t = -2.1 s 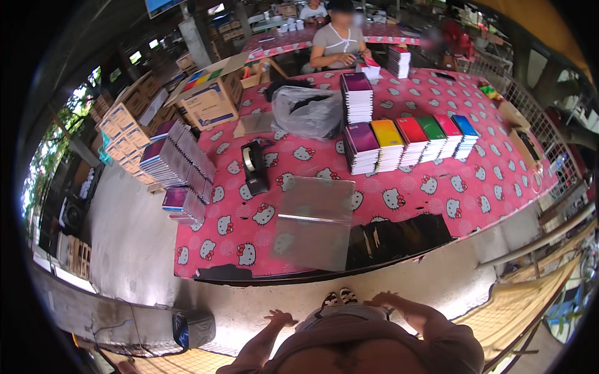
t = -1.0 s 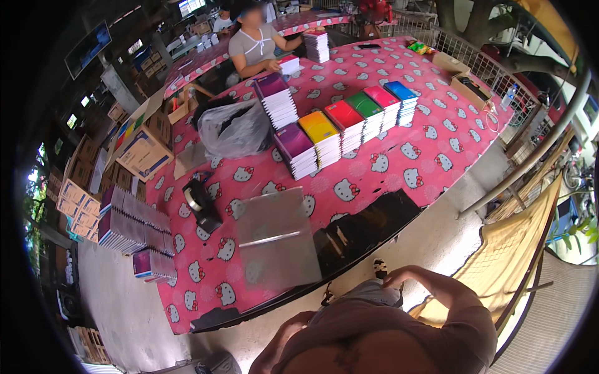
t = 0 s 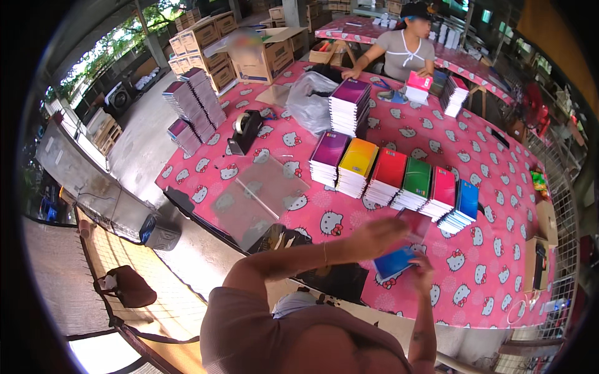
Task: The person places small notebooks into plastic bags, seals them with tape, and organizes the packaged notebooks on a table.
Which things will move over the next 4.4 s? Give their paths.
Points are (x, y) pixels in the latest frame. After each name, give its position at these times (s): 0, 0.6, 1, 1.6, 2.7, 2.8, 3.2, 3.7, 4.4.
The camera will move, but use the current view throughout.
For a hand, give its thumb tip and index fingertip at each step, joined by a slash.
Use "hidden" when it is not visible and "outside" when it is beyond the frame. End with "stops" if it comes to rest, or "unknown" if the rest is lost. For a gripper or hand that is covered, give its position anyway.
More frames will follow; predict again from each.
blue spiral notebook: (394, 263) (374, 274) (374, 274) (374, 274) hidden hidden hidden hidden hidden
pink spiral notebook: (412, 226) (384, 259) (384, 259) (384, 259) hidden hidden hidden hidden hidden
yellow spiral notebook: (358, 157) (357, 158) (358, 155) (345, 166) (372, 271) hidden hidden hidden hidden
red spiral notebook: (389, 168) (387, 169) (373, 195) (382, 205) hidden hidden hidden hidden hidden
green spiral notebook: (417, 178) (417, 178) (417, 178) (417, 178) (400, 225) (387, 261) (387, 263) (387, 263) hidden
blue spiral notebook: (467, 199) (467, 199) (467, 199) (467, 199) (467, 199) (467, 199) (463, 195) (408, 249) hidden
yellow spiral notebook: hidden hidden hidden (369, 156) (369, 156) (369, 156) (362, 158) (368, 188) (377, 258)
left hand: (394, 241)/(407, 231) (345, 175)/(352, 166) (351, 172)/(358, 162) (325, 165)/(329, 161) (377, 255)/(388, 246) (370, 281)/(378, 272) (373, 183)/(378, 158) (360, 177)/(362, 169) (312, 165)/(321, 151)
right hand: (419, 264)/(416, 259) (381, 198)/(378, 183) (367, 211)/(368, 194) (385, 210)/(392, 208) (385, 276)/(388, 264) (402, 277)/(410, 269) (459, 215)/(471, 194) (395, 269)/(399, 259) (376, 188)/(374, 175)

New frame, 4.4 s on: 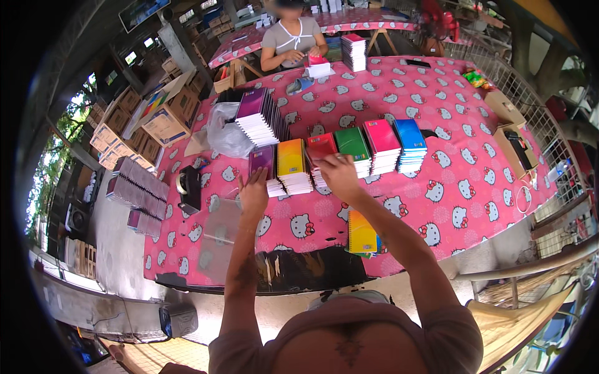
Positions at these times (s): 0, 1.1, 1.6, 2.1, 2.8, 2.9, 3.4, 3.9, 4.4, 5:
red spiral notebook: (322, 149) (363, 223) hidden hidden hidden hidden hidden hidden hidden hidden
purple spiral notebook: (262, 163) (342, 238) hidden hidden hidden hidden hidden hidden hidden hidden
bundle of small spiral notebooks: hidden (347, 237) (205, 246) (234, 248) (231, 249) (233, 248) (232, 246) (241, 232) stops
left hand: (261, 182)/(263, 165) (326, 249)/(322, 232) (213, 261)/(195, 242) (237, 262)/(221, 237) (237, 265)/(223, 239) (234, 264)/(221, 236) (233, 256)/(221, 234) (231, 225)/(229, 237) (226, 255)/(221, 252) (225, 272)/(226, 270)
right hand: (326, 171)/(318, 161) (349, 228)/(349, 221) (253, 253)/(257, 229) (235, 261)/(242, 225) (228, 266)/(230, 236) (235, 263)/(235, 235) (236, 257)/(242, 227) (246, 232)/(256, 231) (259, 259)/(264, 256) (261, 269)/(262, 265)

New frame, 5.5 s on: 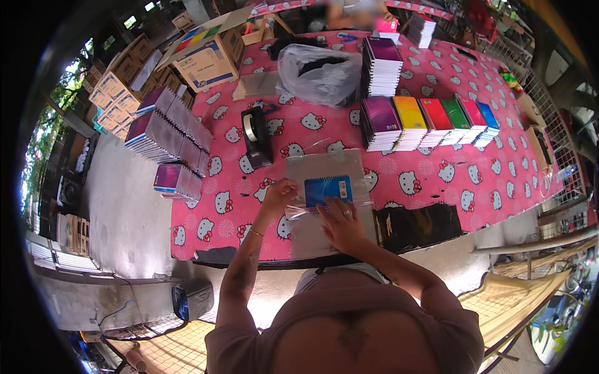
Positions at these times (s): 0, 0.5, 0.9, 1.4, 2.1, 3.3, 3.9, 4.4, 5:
left hand: (295, 193)/(297, 188) (323, 165)/(322, 164) (324, 163)/(326, 160) (327, 197)/(326, 195) (305, 202)/(299, 189) (326, 191)/(319, 196) (191, 178)/(177, 172) (241, 183)/(227, 176) (317, 206)/(308, 185)
right hand: (326, 227)/(320, 206) (327, 224)/(320, 204) (329, 222)/(321, 203) (325, 221)/(322, 205) (337, 210)/(339, 194) (335, 212)/(335, 196) (340, 221)/(335, 192) (336, 197)/(333, 178) (350, 198)/(343, 174)

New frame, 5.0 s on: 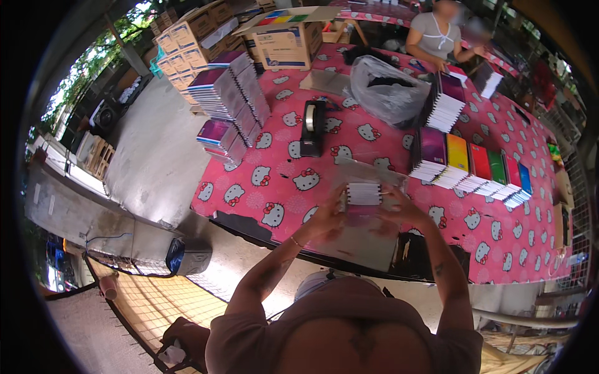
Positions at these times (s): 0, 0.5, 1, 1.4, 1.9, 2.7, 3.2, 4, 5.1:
left hand: (349, 209)/(348, 186) (301, 154)/(294, 143) (304, 150)/(303, 149) (348, 187)/(354, 178) (368, 189)/(371, 187) (367, 185)/(371, 177) (353, 207)/(365, 186) (358, 199)/(363, 189) (303, 148)/(303, 149)
right hand: (382, 211)/(382, 188) (379, 209)/(380, 198) (357, 206)/(357, 189) (352, 205)/(356, 186) (371, 226)/(375, 204) (371, 187)/(368, 176) (369, 214)/(369, 191) (371, 206)/(370, 195) (369, 198)/(379, 187)

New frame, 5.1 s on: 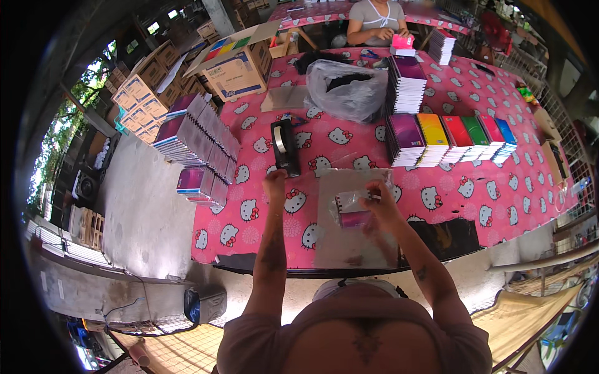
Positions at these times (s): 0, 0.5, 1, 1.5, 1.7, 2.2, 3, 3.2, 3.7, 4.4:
bundle of small spiral notebooks: (355, 209) (354, 209) (351, 211) (362, 214) (362, 215) (364, 220) (357, 218) (364, 218) stops
clear plastic bag: (355, 208) (354, 208) (351, 211) (362, 214) (362, 213) (362, 218) (355, 218) (362, 216) stops
left hand: (281, 171)/(282, 171) (349, 191)/(350, 191) (364, 215)/(356, 185) (350, 215)/(340, 194) (342, 200)/(341, 189) (285, 159)/(287, 161) (342, 210)/(346, 203) (348, 208)/(351, 203) (368, 209)/(371, 204) (356, 207)/(358, 192)
right hand: (359, 201)/(365, 187) (359, 203)/(367, 185) (369, 219)/(366, 216) (369, 221)/(372, 199) (376, 209)/(375, 193) (351, 223)/(351, 205) (355, 225)/(356, 209) (383, 226)/(391, 211) (362, 238)/(362, 224) (368, 206)/(365, 194)

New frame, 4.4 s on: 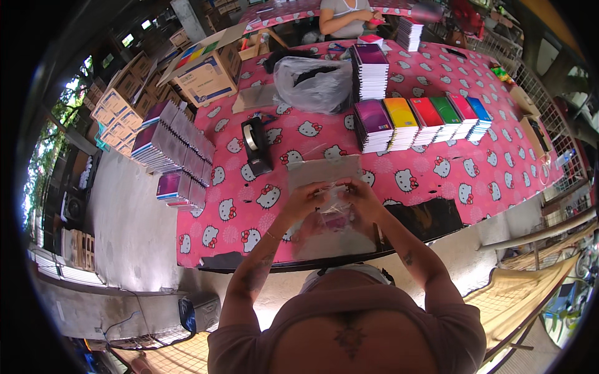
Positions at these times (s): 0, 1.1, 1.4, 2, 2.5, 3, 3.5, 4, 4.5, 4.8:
bundle of small spiral notebooks: (335, 206) (336, 211) (337, 202) (333, 206) (334, 207) (332, 202) (335, 201) (278, 203) (160, 181) (174, 176)
clear plastic bag: (335, 204) (336, 211) (337, 202) (333, 206) (334, 207) (332, 202) (335, 201) (278, 203) (160, 181) (174, 176)
left hand: (327, 197)/(328, 182) (331, 215)/(336, 204) (330, 199)/(327, 181) (265, 157)/(260, 155) (254, 167)/(255, 165) (333, 193)/(329, 189) (331, 197)/(328, 182) (281, 215)/(264, 199) (160, 181)/(164, 198) (243, 152)/(229, 148)
right hand: (338, 194)/(334, 182) (343, 212)/(340, 202) (342, 201)/(342, 181) (339, 203)/(341, 187) (340, 202)/(342, 187) (339, 202)/(342, 186) (341, 200)/(345, 183) (332, 207)/(336, 177) (372, 208)/(374, 196) (435, 178)/(446, 164)

